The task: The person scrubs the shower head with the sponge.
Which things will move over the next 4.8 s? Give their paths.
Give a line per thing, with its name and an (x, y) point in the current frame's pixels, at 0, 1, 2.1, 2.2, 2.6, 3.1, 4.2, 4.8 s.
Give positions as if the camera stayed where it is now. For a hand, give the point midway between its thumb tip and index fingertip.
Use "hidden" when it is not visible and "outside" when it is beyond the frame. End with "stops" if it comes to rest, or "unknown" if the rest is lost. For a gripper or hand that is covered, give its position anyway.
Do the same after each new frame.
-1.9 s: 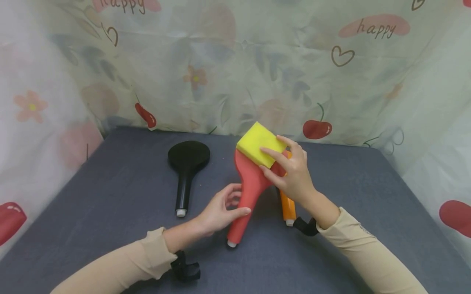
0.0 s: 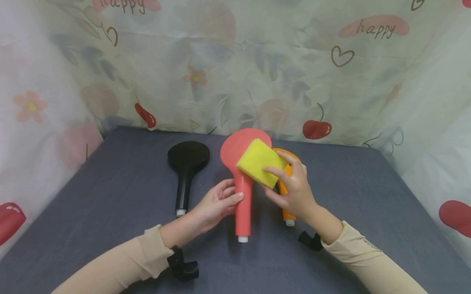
pink shower head: (244, 180) (245, 179) (248, 181) (248, 181) (246, 180) (248, 178) (253, 180) (254, 180)
yellow sponge: (261, 163) (270, 153) (285, 141) (285, 142) (286, 143) (292, 141) (286, 132) (280, 131)
right hand: (265, 175) (273, 165) (286, 148) (286, 148) (289, 146) (297, 142) (294, 132) (286, 130)

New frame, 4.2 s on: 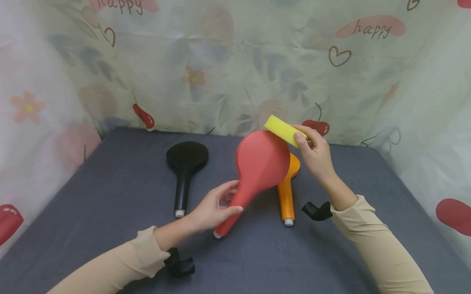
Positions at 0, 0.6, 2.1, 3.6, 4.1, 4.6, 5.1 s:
pink shower head: (252, 180) (253, 180) (254, 185) (249, 190) (244, 194) (253, 187) (243, 178)
yellow sponge: (284, 131) (278, 130) (263, 139) (246, 158) (242, 165) (266, 143) (277, 143)
right hand: (292, 132) (284, 129) (262, 146) (246, 171) (246, 177) (269, 152) (279, 151)

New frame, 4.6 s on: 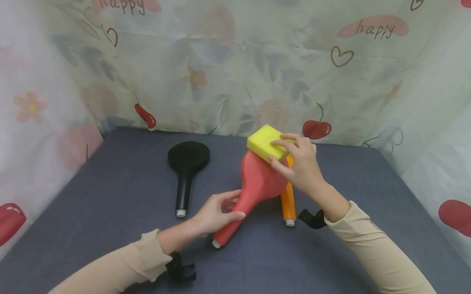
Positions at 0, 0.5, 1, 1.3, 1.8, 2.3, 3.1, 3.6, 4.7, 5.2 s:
pink shower head: (255, 188) (244, 178) (240, 174) (241, 174) (240, 179) (250, 189) stops
yellow sponge: (268, 144) (278, 143) (278, 149) (275, 150) (268, 152) (253, 158) (266, 146) (252, 161) (254, 163) (272, 148)
left hand: (243, 200) (238, 189) (237, 182) (239, 183) (246, 195) (251, 201) stops
right hand: (270, 153) (280, 151) (280, 158) (277, 161) (269, 164) (258, 171) (266, 158) (256, 171) (258, 173) (273, 158)

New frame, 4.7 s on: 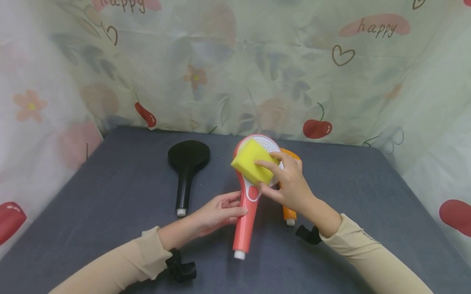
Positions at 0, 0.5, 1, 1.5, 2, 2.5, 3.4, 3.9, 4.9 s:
pink shower head: (251, 189) (251, 188) (250, 187) (249, 186) (249, 185) (247, 183) (242, 179) (243, 180) (240, 175)
yellow sponge: (255, 163) (273, 147) (259, 165) (267, 155) (269, 154) (270, 160) (277, 161) (275, 164) (258, 187)
left hand: (250, 199) (249, 199) (248, 198) (248, 196) (248, 197) (246, 195) (242, 191) (241, 187) (235, 176)
right hand: (258, 173) (273, 157) (262, 176) (270, 166) (270, 164) (273, 170) (279, 171) (276, 173) (263, 197)

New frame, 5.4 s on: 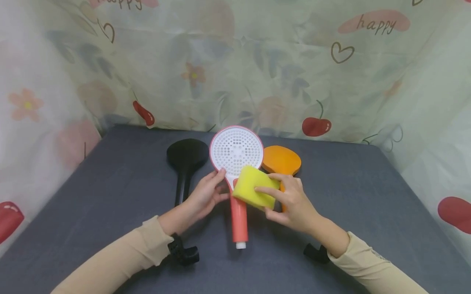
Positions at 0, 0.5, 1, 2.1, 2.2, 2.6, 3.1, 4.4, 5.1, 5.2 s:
pink shower head: (236, 176) (235, 173) (236, 169) (234, 173) (234, 173) (236, 174) (233, 172) (231, 170) stops
yellow sponge: (255, 188) (252, 183) (247, 191) (240, 219) (240, 218) (242, 199) (246, 201) (249, 190) (244, 201) (246, 193)
left hand: (229, 168) (223, 163) (223, 160) (219, 158) (219, 158) (221, 159) (217, 159) (218, 157) stops
right hand: (261, 197) (256, 193) (250, 202) (245, 226) (245, 225) (246, 209) (251, 211) (253, 201) (250, 210) (251, 204)

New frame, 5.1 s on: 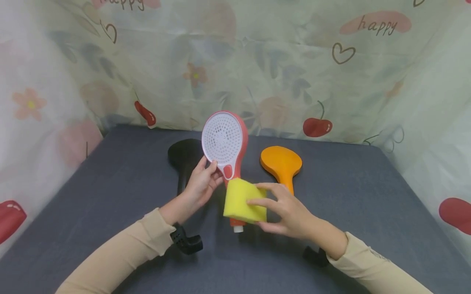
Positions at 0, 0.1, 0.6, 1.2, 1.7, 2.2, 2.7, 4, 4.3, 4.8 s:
pink shower head: (230, 167) (231, 168) (231, 169) (234, 166) (235, 166) (237, 167) (234, 168) (236, 170) (235, 168) (239, 172)
yellow sponge: (245, 201) (247, 193) (245, 204) (242, 210) (243, 212) (251, 197) (247, 212) (247, 200) (253, 183) (247, 204)
left hand: (216, 155) (217, 156) (218, 156) (231, 162) (235, 166) stops
right hand: (252, 211) (252, 204) (251, 214) (249, 220) (248, 221) (254, 207) (253, 220) (252, 210) (256, 194) (252, 214)

